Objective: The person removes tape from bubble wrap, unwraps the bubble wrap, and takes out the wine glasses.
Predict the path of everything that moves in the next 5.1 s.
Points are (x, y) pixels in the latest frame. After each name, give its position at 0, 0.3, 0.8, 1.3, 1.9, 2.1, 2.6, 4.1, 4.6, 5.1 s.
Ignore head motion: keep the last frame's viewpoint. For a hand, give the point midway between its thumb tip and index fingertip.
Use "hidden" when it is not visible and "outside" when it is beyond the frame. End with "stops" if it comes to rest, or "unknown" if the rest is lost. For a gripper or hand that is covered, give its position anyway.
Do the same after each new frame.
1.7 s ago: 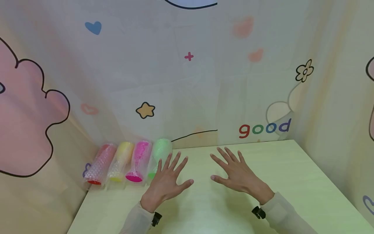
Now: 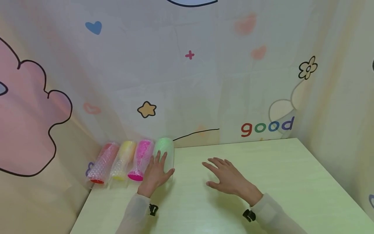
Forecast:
green plastic wine glass: (162, 154) (162, 154) (163, 155) (168, 158) (170, 158) (174, 159) (183, 162) (202, 170) (203, 172) (204, 173)
clear bubble wrap sheet: (162, 159) (162, 158) (163, 160) (168, 163) (170, 163) (173, 164) (183, 167) (202, 174) (204, 176) (205, 177)
left hand: (173, 157) (171, 158) (172, 160) (175, 162) (175, 162) (178, 163) (187, 166) (208, 175) (203, 171) (206, 170)

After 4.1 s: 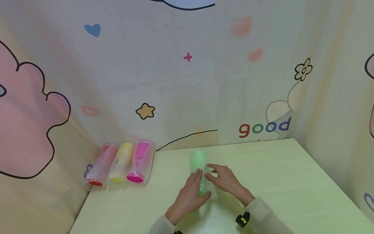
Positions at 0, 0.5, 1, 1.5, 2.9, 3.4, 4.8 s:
green plastic wine glass: (200, 170) (201, 172) (202, 174) (204, 175) (203, 177) (203, 178) (204, 184)
clear bubble wrap sheet: (201, 174) (202, 176) (204, 178) (206, 179) (208, 181) (208, 182) (210, 187)
right hand: (206, 166) (206, 165) (210, 166) (211, 167) (214, 162) (212, 156) (212, 159)

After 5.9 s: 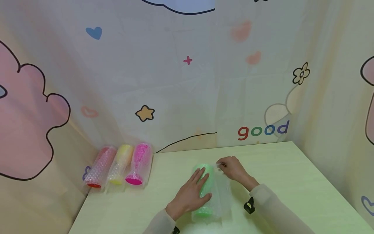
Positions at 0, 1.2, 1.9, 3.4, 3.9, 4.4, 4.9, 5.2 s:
right hand: (218, 162) (213, 160) (218, 160) (213, 162) (217, 161) (224, 160) (212, 157) (213, 156)

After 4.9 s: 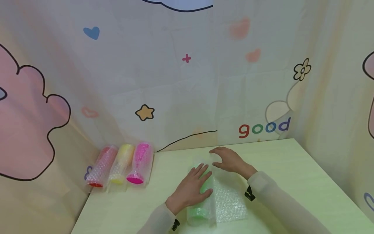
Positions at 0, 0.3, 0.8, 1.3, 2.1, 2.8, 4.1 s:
right hand: (212, 156) (214, 155) (219, 150) (216, 168) (217, 187) (223, 186) (222, 179)

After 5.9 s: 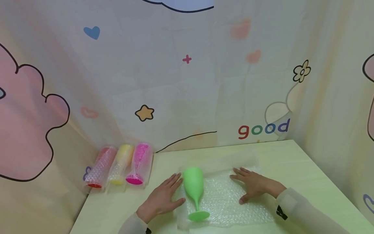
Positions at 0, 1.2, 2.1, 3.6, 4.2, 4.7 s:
clear bubble wrap sheet: (222, 194) (219, 195) (217, 193) (215, 192) (216, 191) (218, 191)

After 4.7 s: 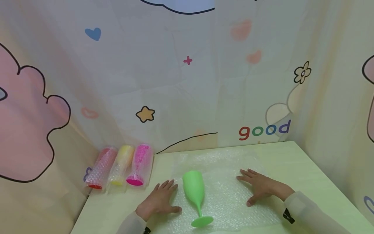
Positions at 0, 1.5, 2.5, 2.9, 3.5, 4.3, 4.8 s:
green plastic wine glass: (195, 193) (196, 192) (185, 171) (177, 162) (171, 151) (167, 143) (166, 143)
left hand: (182, 191) (202, 207) (193, 183) (186, 174) (179, 163) (177, 153) (175, 152)

